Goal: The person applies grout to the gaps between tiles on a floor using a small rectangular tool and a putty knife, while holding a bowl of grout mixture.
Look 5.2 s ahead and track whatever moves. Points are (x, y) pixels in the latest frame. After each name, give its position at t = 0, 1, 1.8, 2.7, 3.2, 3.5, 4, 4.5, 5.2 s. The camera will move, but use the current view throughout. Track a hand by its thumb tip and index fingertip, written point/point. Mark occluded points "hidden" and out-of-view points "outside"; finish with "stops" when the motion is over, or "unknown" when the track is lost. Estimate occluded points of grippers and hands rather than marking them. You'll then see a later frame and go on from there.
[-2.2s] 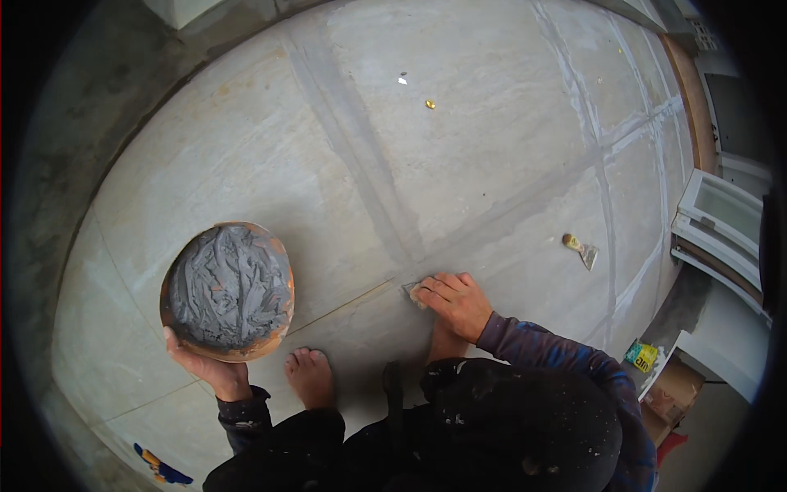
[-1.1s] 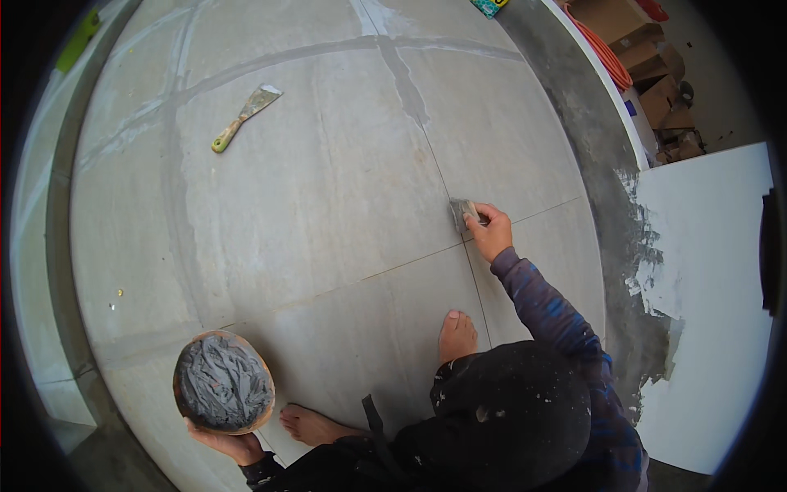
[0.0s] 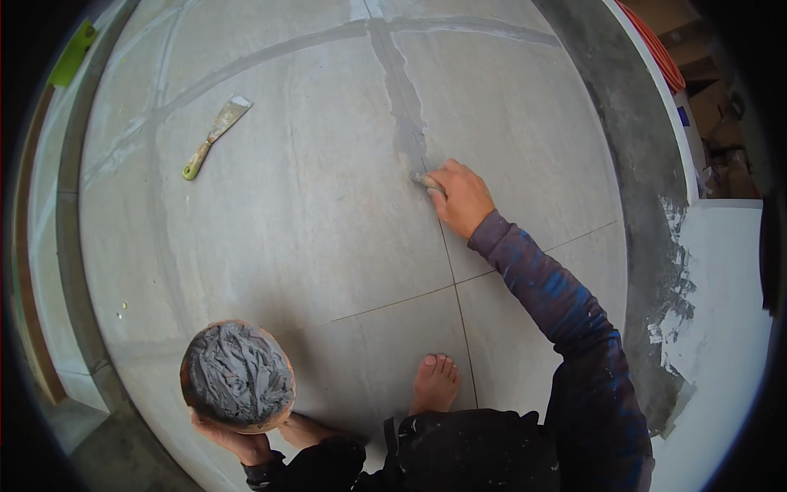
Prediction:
orange bowl of gray grout: (237, 376) (258, 361) (264, 356) (250, 367) (268, 366) (281, 366) (269, 350) (254, 340) (265, 354)
small rectangular grout spreader: (427, 182) (401, 128) (435, 230) (444, 227) (441, 248) (443, 163) (418, 134) (390, 165) (439, 267)
left hand: (188, 409)/(198, 378) (201, 394)/(212, 361) (208, 386)/(217, 356) (200, 398)/(209, 367) (211, 395)/(224, 363) (220, 394)/(235, 360) (212, 375)/(231, 346) (197, 366)/(213, 338) (207, 383)/(221, 354)
right hand: (436, 180)/(426, 174) (411, 146)/(408, 136) (457, 228)/(441, 221) (460, 220)/(447, 213) (459, 244)/(445, 240) (456, 182)/(446, 168) (438, 147)/(426, 139) (400, 176)/(395, 166) (457, 270)/(444, 261)

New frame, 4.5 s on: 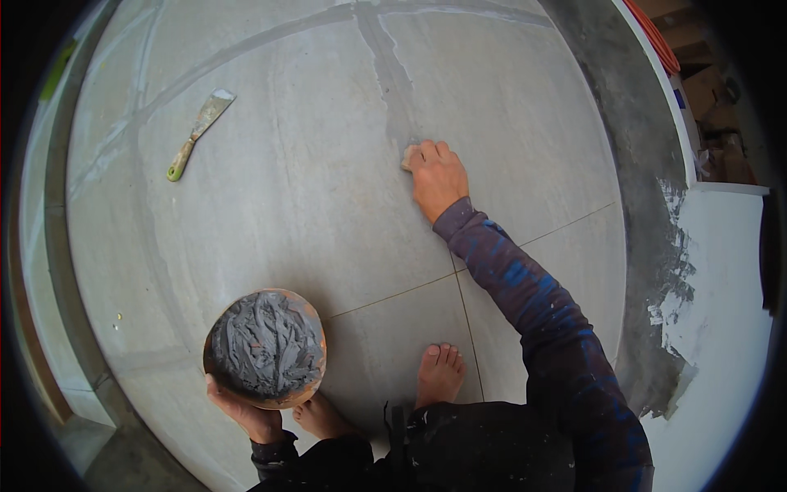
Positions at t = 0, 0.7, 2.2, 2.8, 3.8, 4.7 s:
orange bowl of gray grout: (264, 348) (278, 364) (349, 366) (332, 354) (306, 353) (344, 368)
small rectangular grout spreader: (409, 157) (460, 262) (449, 339) (485, 224) (471, 193) (495, 295)
left hand: (202, 381)/(217, 348) (216, 400)/(229, 366) (281, 385)/(301, 353) (264, 382)/(287, 347) (238, 382)/(258, 348) (274, 403)/(284, 365)
right hand: (420, 168)/(415, 158) (477, 265)/(464, 256) (458, 348)/(447, 329) (491, 244)/(484, 229) (479, 212)/(467, 199) (499, 311)/(490, 300)

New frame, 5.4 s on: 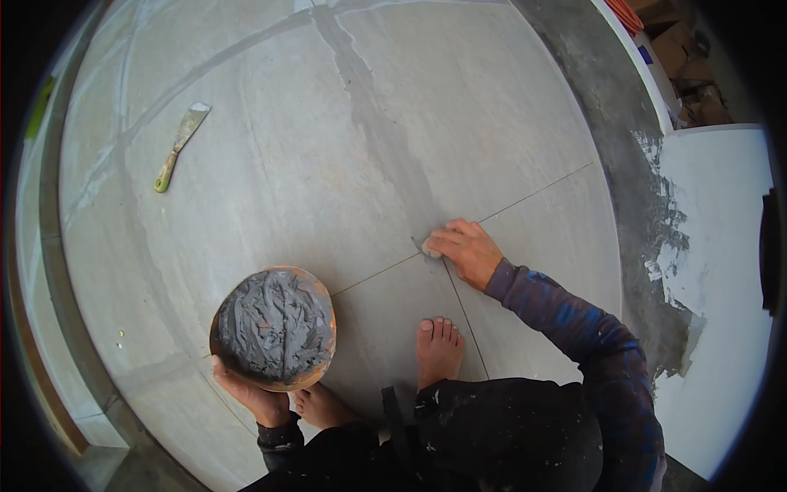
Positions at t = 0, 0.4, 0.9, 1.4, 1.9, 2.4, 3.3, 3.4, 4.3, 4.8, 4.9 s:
orange bowl of gray grout: (273, 328) (277, 326) (278, 322) (300, 331) (306, 330) (293, 329) (334, 310) (355, 299) (484, 246) (506, 263) (513, 261)
small rectangular grout spreader: (430, 247) (374, 58) (440, 220) (499, 285) (501, 275) (492, 254) (566, 231) (563, 228) (599, 333) (601, 293) (601, 294)
left hand: (212, 361)/(227, 329) (202, 335)/(223, 304) (213, 344)/(229, 315) (356, 359)/(363, 342) (458, 342)/(468, 339) (264, 379)/(268, 348) (315, 340)/(325, 301) (356, 323)/(365, 286) (550, 271)/(538, 244) (583, 281)/(569, 257) (588, 275)/(574, 253)
right hand: (447, 243)/(430, 239) (390, 64)/(376, 57) (460, 225)/(438, 216) (506, 292)/(500, 282) (501, 284)/(502, 276) (490, 266)/(493, 259) (564, 238)/(559, 234) (571, 232)/(564, 228) (601, 339)/(600, 323) (601, 302)/(603, 285) (600, 303)/(600, 287)

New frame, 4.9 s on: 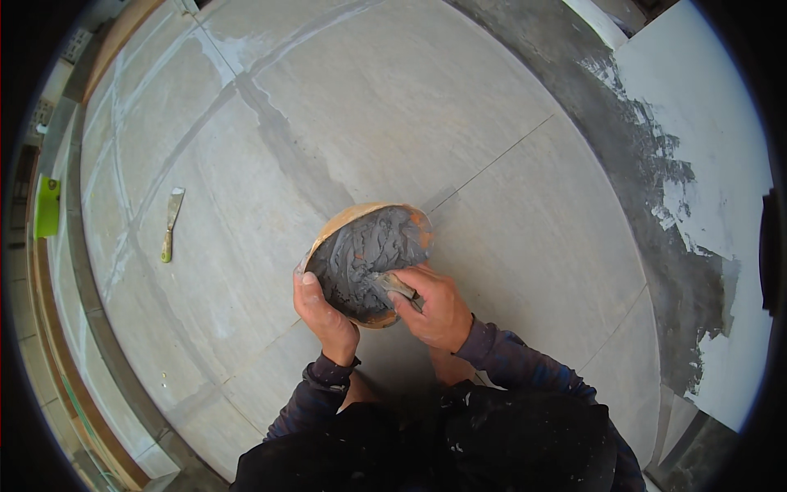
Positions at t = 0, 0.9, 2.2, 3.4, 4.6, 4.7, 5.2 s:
orange bowl of gray grout: (365, 262) (328, 267) (278, 273) stops
small rectangular grout spreader: (393, 284) (562, 93) (587, 238) (637, 163) (630, 153) stops
putty knife with green handle: (171, 224) (171, 224) (172, 220) (524, 122) stops
left hand: (300, 274)/(319, 252) (310, 230)/(317, 224) (170, 218)/(164, 217) (608, 116)/(600, 119) (602, 109)/(594, 112) stops
right hand: (396, 295)/(390, 276) (568, 99)/(566, 91) (598, 233)/(590, 220) (638, 167)/(640, 159) (631, 159)/(634, 152) stops

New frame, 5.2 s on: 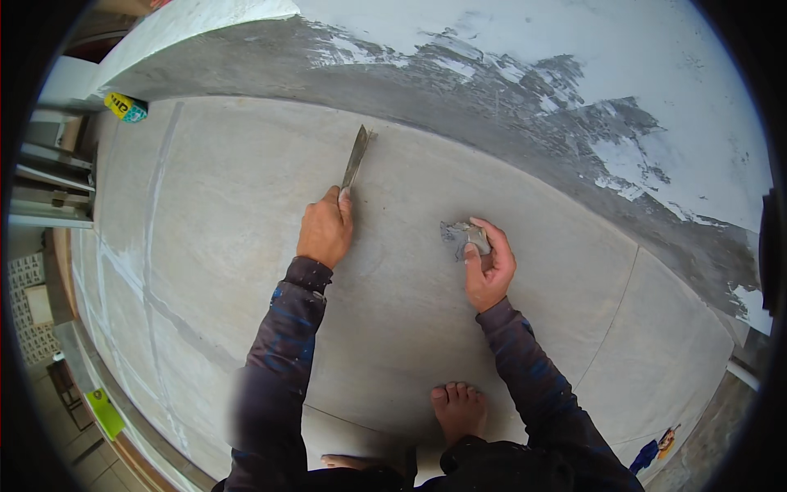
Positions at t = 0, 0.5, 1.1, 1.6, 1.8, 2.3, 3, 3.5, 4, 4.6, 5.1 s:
small rectangular grout spreader: (464, 239) (481, 225) (461, 225) (468, 227) (470, 225) (470, 236) (465, 253) (464, 249) (464, 238) (468, 260) (471, 242)
putty knife with green handle: (352, 170) (374, 151) (357, 151) (361, 145) (367, 141) (358, 154) (315, 261) (338, 194) (350, 167) (300, 299) (359, 148)
left hand: (350, 186)/(344, 200) (369, 174)/(362, 185) (352, 173)/(345, 190) (357, 163)/(353, 182) (365, 155)/(356, 179) (353, 174)/(340, 199) (313, 276)/(301, 292) (335, 217)/(326, 246) (345, 188)/(334, 211) (306, 316)/(296, 337) (357, 165)/(345, 198)
right hand: (472, 248)/(475, 221) (482, 236)/(487, 212) (463, 240)/(466, 214) (474, 236)/(478, 210) (475, 234)/(480, 208) (474, 245)/(480, 218) (467, 262)/(476, 234) (468, 257)/(477, 231) (468, 247)/(474, 220) (470, 270)/(479, 242) (476, 250)/(483, 223)

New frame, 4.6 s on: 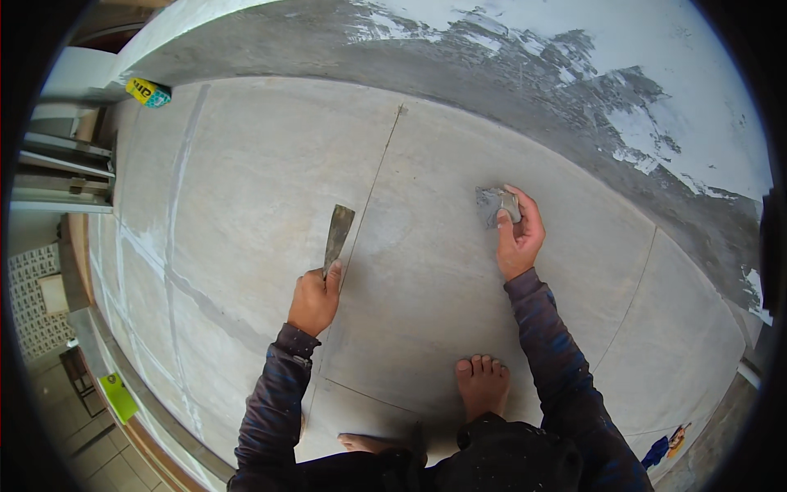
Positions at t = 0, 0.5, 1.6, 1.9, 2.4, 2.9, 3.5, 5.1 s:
small rectangular grout spreader: (498, 207) (500, 192) (488, 222) (497, 214) (497, 180) (496, 170) (479, 170) (494, 167)
putty knife with green handle: (334, 248) (395, 111) (299, 316) (262, 248) (278, 205) (278, 205) (276, 187) (385, 116)
left hand: (342, 262)/(328, 286) (396, 122)/(382, 153) (292, 330)/(283, 346) (260, 268)/(251, 264) (425, 155)/(404, 131) (367, 127)/(354, 106) (286, 201)/(279, 188) (380, 129)/(380, 128)
right hand: (500, 216)/(508, 190) (504, 200)/(510, 176) (494, 229)/(504, 202) (502, 221)/(511, 196) (503, 188)/(511, 166) (499, 176)/(505, 157) (483, 174)/(491, 155) (498, 175)/(505, 157)

